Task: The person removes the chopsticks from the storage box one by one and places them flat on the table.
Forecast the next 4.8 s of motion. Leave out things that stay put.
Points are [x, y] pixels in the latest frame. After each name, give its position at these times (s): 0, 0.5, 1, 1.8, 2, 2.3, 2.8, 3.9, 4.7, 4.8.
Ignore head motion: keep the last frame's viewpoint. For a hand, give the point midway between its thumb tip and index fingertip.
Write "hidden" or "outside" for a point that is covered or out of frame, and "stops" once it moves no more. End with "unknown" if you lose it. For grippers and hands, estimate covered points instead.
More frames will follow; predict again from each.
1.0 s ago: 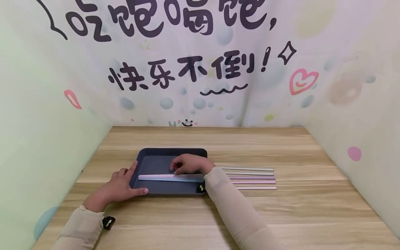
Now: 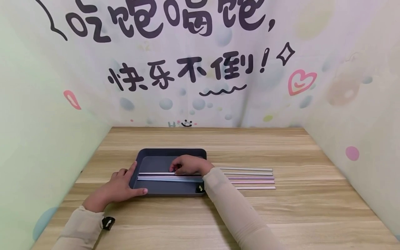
pale pink chopstick: [171, 173] [171, 172] [172, 170] [171, 166] [171, 164] [175, 162] [193, 159] [240, 162] stops
right hand: [172, 173] [173, 173] [173, 171] [173, 167] [174, 165] [179, 163] [196, 159] [241, 163] stops

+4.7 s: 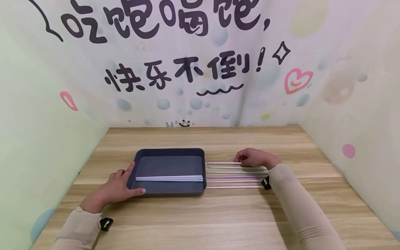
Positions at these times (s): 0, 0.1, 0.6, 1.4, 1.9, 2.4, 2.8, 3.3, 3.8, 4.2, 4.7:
right hand: [239, 164] [239, 165] [239, 165] [223, 156] [197, 158] [177, 162] [167, 169] [166, 176] [167, 176] stops

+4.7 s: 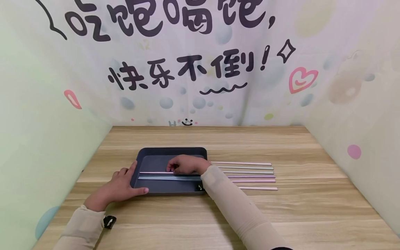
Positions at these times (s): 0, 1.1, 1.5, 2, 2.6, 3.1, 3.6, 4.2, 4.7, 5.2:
pink chopstick: [172, 173] [171, 171] [171, 165] [178, 161] [201, 158] [227, 155] [239, 154] [241, 158] stops
right hand: [171, 172] [171, 171] [171, 165] [179, 161] [201, 158] [225, 155] [239, 155] [240, 159] stops

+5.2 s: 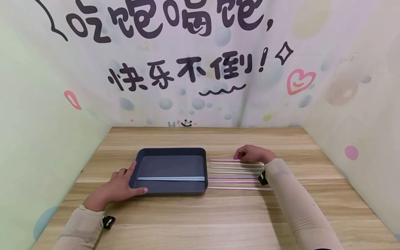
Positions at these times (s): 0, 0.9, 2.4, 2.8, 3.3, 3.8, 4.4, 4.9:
light blue chopstick: [171, 178] [171, 178] [171, 178] [171, 178] [171, 174] [171, 174] [171, 173] [171, 169]
right hand: [238, 161] [213, 154] [168, 172] [169, 176] [169, 174] [170, 174] [170, 172] [170, 169]

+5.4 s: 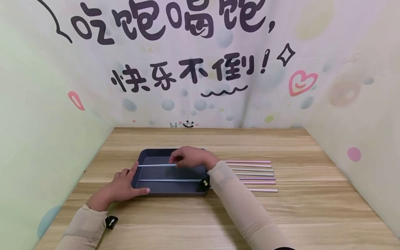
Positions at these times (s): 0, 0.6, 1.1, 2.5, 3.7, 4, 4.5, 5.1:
light blue chopstick: [173, 165] [192, 159] [220, 155] [241, 157] stops
right hand: [173, 165] [193, 159] [219, 156] [241, 158] [239, 158] [234, 154] [213, 154] [191, 158]

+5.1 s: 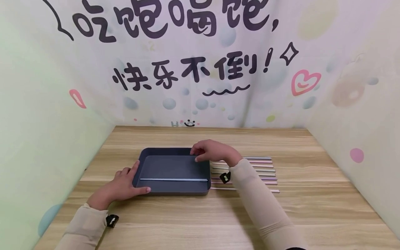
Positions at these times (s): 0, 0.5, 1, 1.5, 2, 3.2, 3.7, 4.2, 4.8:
light blue chopstick: [174, 180] [174, 180] [174, 180] [174, 180] [174, 176] [173, 173] [172, 168] [181, 161] [212, 155]
right hand: [193, 158] [179, 162] [170, 175] [170, 178] [171, 176] [171, 173] [170, 168] [180, 161] [209, 156]

